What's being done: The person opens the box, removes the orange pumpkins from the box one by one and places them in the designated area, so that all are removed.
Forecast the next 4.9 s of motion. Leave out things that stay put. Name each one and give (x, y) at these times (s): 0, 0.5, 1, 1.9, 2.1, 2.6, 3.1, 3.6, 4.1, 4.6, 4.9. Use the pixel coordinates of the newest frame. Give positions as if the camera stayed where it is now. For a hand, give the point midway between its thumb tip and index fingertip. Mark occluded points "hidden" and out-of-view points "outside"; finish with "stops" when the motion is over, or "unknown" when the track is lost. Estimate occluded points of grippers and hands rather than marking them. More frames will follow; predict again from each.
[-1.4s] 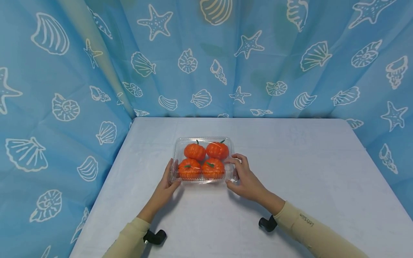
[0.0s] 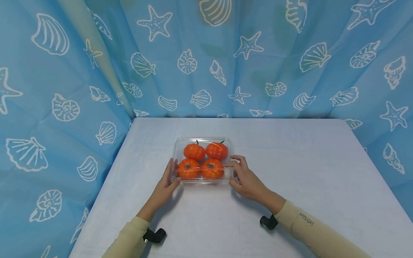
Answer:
clear plastic clamshell box: (203, 161) (202, 160) (201, 161) (200, 160) (200, 159) (200, 158) (201, 157) (201, 155) (202, 151) (203, 148) (202, 148)
right hand: (230, 171) (228, 172) (229, 174) (232, 163) (233, 158) (234, 149) (235, 143) (234, 138) (235, 124) (235, 116) (234, 115)

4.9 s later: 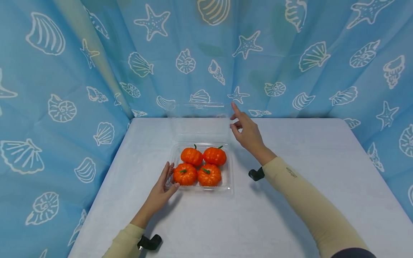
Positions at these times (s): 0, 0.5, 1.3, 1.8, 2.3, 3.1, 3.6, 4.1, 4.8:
right hand: (233, 115) (233, 119) (231, 131) (231, 135) (231, 137) (231, 137) (229, 141) (227, 147) (220, 156)

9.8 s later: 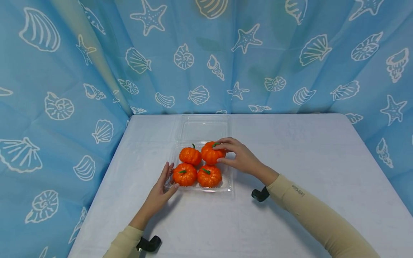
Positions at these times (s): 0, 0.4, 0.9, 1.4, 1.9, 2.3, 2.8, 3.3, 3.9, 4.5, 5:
small orange pumpkin: (214, 153) (217, 151) (224, 149) (233, 146) (244, 145) (250, 147) stops
right hand: (218, 154) (222, 153) (229, 151) (238, 149) (248, 148) (253, 150) (253, 151) (254, 151) (255, 150) (255, 149) (249, 148)

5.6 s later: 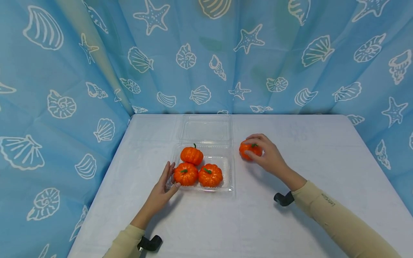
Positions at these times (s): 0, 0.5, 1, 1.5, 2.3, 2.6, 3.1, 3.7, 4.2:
right hand: (246, 148) (238, 151) (226, 161) (215, 170) (214, 178) (215, 176) (216, 170) stops

